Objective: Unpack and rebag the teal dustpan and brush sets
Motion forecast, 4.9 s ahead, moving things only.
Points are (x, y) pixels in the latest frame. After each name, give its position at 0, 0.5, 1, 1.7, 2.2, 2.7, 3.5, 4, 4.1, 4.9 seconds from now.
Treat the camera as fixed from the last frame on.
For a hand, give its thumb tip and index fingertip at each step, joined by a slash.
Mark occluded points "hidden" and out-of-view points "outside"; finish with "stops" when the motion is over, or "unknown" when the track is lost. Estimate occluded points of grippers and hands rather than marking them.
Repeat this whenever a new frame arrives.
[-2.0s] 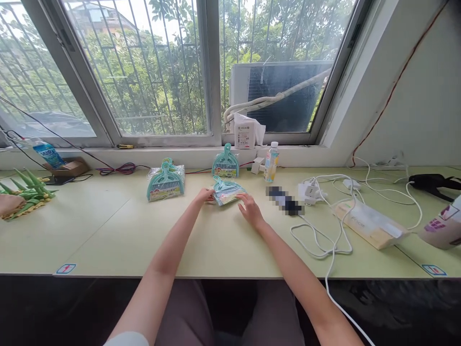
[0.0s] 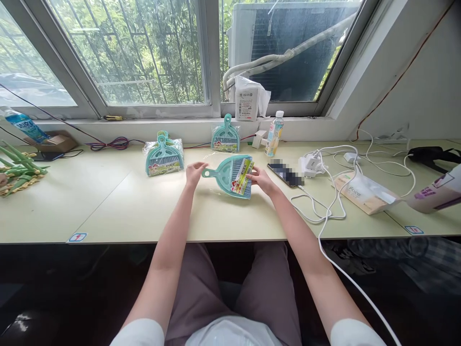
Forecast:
teal dustpan: (232, 177) (232, 179) (246, 163) (235, 182) (238, 193) (231, 187) (218, 185) (252, 190) (251, 189) (248, 185)
teal hand brush: (233, 177) (233, 179) (245, 164) (232, 181) (237, 191) (244, 191) (256, 190) (252, 186) (251, 186) (248, 183)
colorful label card: (243, 178) (242, 179) (252, 169) (287, 175) (290, 178) stops
clear plastic bag: (218, 169) (207, 165) (161, 187) stops
left hand: (206, 163)/(205, 165) (203, 163)/(201, 164) (200, 159)/(202, 156) (219, 169)/(221, 174) (231, 175)/(232, 183) (220, 175)/(224, 176) (206, 174)/(205, 176) (233, 185)/(233, 189) (235, 188)/(238, 180) (226, 182)/(231, 184)
right hand: (244, 175)/(244, 169) (245, 177)/(244, 170) (253, 168)/(255, 163) (271, 162)/(258, 170) (242, 175)/(244, 184) unknown

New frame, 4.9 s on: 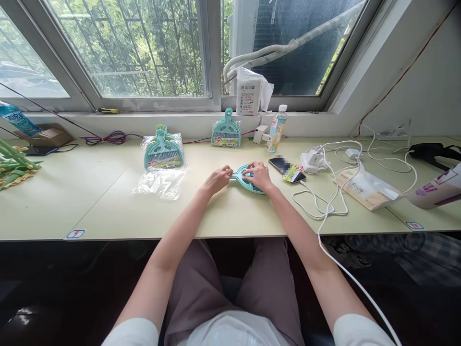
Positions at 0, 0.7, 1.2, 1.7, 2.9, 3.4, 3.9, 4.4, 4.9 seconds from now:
teal dustpan: (250, 181) (245, 177) (224, 164) (231, 173) (230, 160) (234, 163) (242, 159) (243, 162) (236, 173)
teal hand brush: (249, 179) (246, 178) (224, 164) (230, 174) (230, 160) (234, 163) (242, 159) (242, 162) (235, 172)
colorful label card: (293, 173) (293, 173) (290, 167) (233, 169) (237, 167) (241, 170) (248, 166) (249, 167) (243, 173)
clear plastic bag: (160, 183) (160, 183) (160, 183) (160, 183) (160, 183) (160, 183) (181, 173) (199, 165) (196, 161)
left hand: (227, 178)/(232, 180) (246, 176)/(242, 163) (222, 167)/(218, 162) (223, 162)/(227, 164) (231, 170)/(226, 156) (233, 173)/(227, 159) unknown
right hand: (243, 176)/(243, 176) (244, 165)/(246, 165) (280, 174)/(280, 169) (242, 171)/(236, 172) (242, 167)/(246, 161) (242, 169)/(244, 166) (250, 166)/(253, 163) (251, 168)/(254, 164) (246, 175)/(247, 170)

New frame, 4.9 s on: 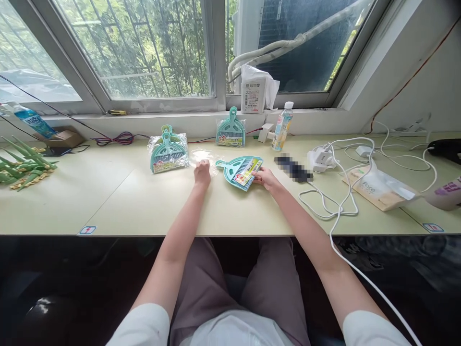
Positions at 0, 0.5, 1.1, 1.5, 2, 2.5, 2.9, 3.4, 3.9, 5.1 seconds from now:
teal dustpan: (241, 172) (243, 163) (244, 154) (244, 153) (246, 152) (239, 158) (239, 158) (234, 162) (233, 165) (245, 154)
teal hand brush: (240, 171) (242, 163) (244, 154) (244, 153) (246, 152) (239, 158) (240, 158) (234, 159) (233, 162) (244, 154)
colorful label card: (248, 172) (249, 168) (249, 163) (249, 163) (251, 162) (248, 166) (247, 167) (246, 165) (245, 164) (250, 162)
clear plastic bag: (201, 160) (223, 147) (231, 142) (232, 143) (232, 138) (228, 147) (228, 149) (222, 149) (219, 151) (211, 148)
left hand: (204, 168)/(210, 166) (227, 163)/(225, 159) (233, 162)/(235, 159) (237, 164)/(236, 158) (243, 166)/(217, 149) (236, 167)/(239, 158) (237, 170)/(241, 162) (240, 169)/(242, 154) (240, 169)/(242, 155) (218, 152)/(196, 147)
right hand: (251, 173)/(252, 169) (250, 168)/(252, 164) (250, 163)/(253, 163) (250, 163)/(253, 162) (252, 163)/(255, 161) (245, 166)/(248, 164) (245, 166)/(248, 164) (243, 169)/(244, 165) (242, 171)/(242, 166) (251, 164)/(253, 162)

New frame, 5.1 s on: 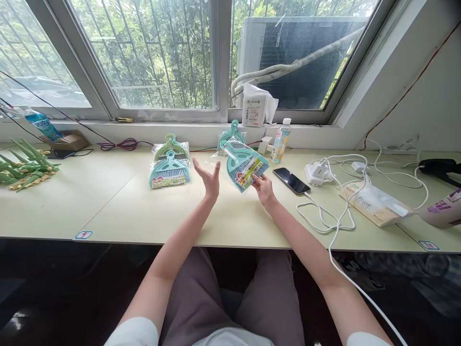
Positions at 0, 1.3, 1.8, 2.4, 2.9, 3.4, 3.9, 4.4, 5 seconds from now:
teal dustpan: (245, 165) (245, 163) (242, 165) (230, 170) (243, 165) (242, 165) (244, 167) (244, 166) (236, 166)
teal hand brush: (244, 165) (245, 164) (242, 165) (230, 170) (243, 165) (242, 165) (244, 167) (244, 166) (236, 166)
colorful label card: (250, 173) (248, 173) (247, 173) (237, 179) (246, 173) (245, 173) (247, 174) (247, 174) (239, 175)
clear plastic bag: (213, 159) (241, 170) (241, 171) (229, 176) (243, 170) (242, 170) (244, 171) (244, 171) (236, 172)
left hand: (220, 162)/(199, 156) (235, 171)/(237, 168) (217, 162)/(233, 161) (207, 163)/(226, 159) (220, 162)/(232, 161) (223, 161)/(233, 160) (229, 164)/(236, 164) (238, 176)/(236, 167) (230, 176)/(228, 169)
right hand: (251, 175)/(253, 173) (250, 176)/(252, 170) (249, 175)/(250, 172) (242, 181)/(241, 174) (249, 175)/(251, 171) (248, 176)/(250, 171) (249, 176)/(252, 172) (249, 177)/(251, 172) (255, 175)/(253, 178)

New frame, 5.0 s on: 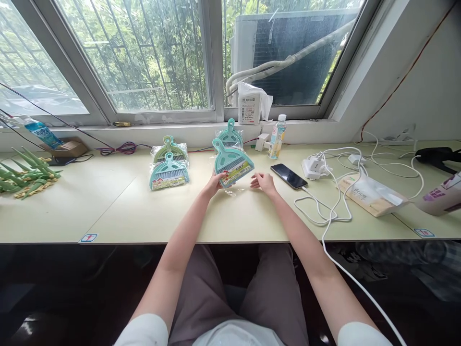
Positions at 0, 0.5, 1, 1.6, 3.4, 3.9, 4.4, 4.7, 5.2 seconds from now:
teal dustpan: (233, 164) (232, 169) (238, 174) (238, 164) (168, 155) (171, 156) (187, 145) stops
teal hand brush: (233, 164) (232, 169) (238, 174) (238, 165) (168, 156) (171, 157) (187, 146) stops
colorful label card: (236, 173) (234, 177) (239, 183) (237, 175) (169, 165) (171, 165) (188, 155) stops
clear plastic bag: (233, 170) (232, 173) (238, 177) (238, 168) (169, 159) (171, 158) (187, 148) stops
left hand: (228, 174)/(226, 168) (225, 177)/(228, 175) (231, 180)/(232, 175) (224, 172)/(223, 174) (162, 162)/(156, 158) (165, 164)/(160, 159) (184, 148)/(182, 146) (183, 147)/(182, 143) (182, 148)/(170, 143)
right hand: (252, 172)/(251, 175) (252, 172)/(251, 173) (250, 177)/(254, 169) (249, 174)/(257, 170) (180, 162)/(187, 152) (182, 162)/(184, 150) (199, 153)/(207, 144) (196, 150)/(206, 144) (200, 146)/(206, 140)

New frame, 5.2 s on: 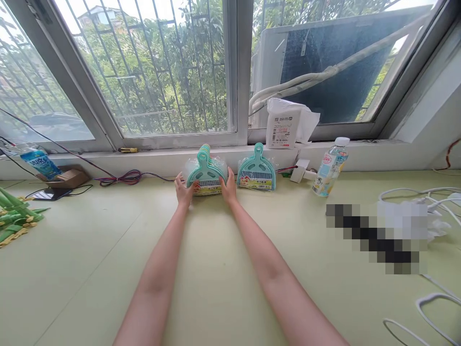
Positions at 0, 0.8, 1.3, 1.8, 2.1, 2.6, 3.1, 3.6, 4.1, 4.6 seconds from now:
bagged teal dustpan set: (256, 172) (258, 171) (255, 172) (255, 174) (257, 176) (269, 219) (265, 212) (272, 215) (278, 219) (284, 235)
left hand: (197, 180)/(182, 173) (190, 184)/(171, 177) (191, 182)/(187, 186) (193, 183)/(178, 177) (214, 193)/(212, 188) (260, 216)/(257, 213) (253, 214)/(252, 212) (261, 221)/(260, 211) (251, 210)/(255, 212) (241, 209)/(235, 204)
right hand: (220, 177)/(228, 168) (262, 180)/(267, 175) (269, 186)/(274, 181) (271, 190)/(272, 186) (277, 190)/(276, 186) (300, 219)/(299, 210) (287, 220)/(288, 218) (293, 218)/(297, 218) (298, 215)/(300, 212) (299, 220)/(295, 213)

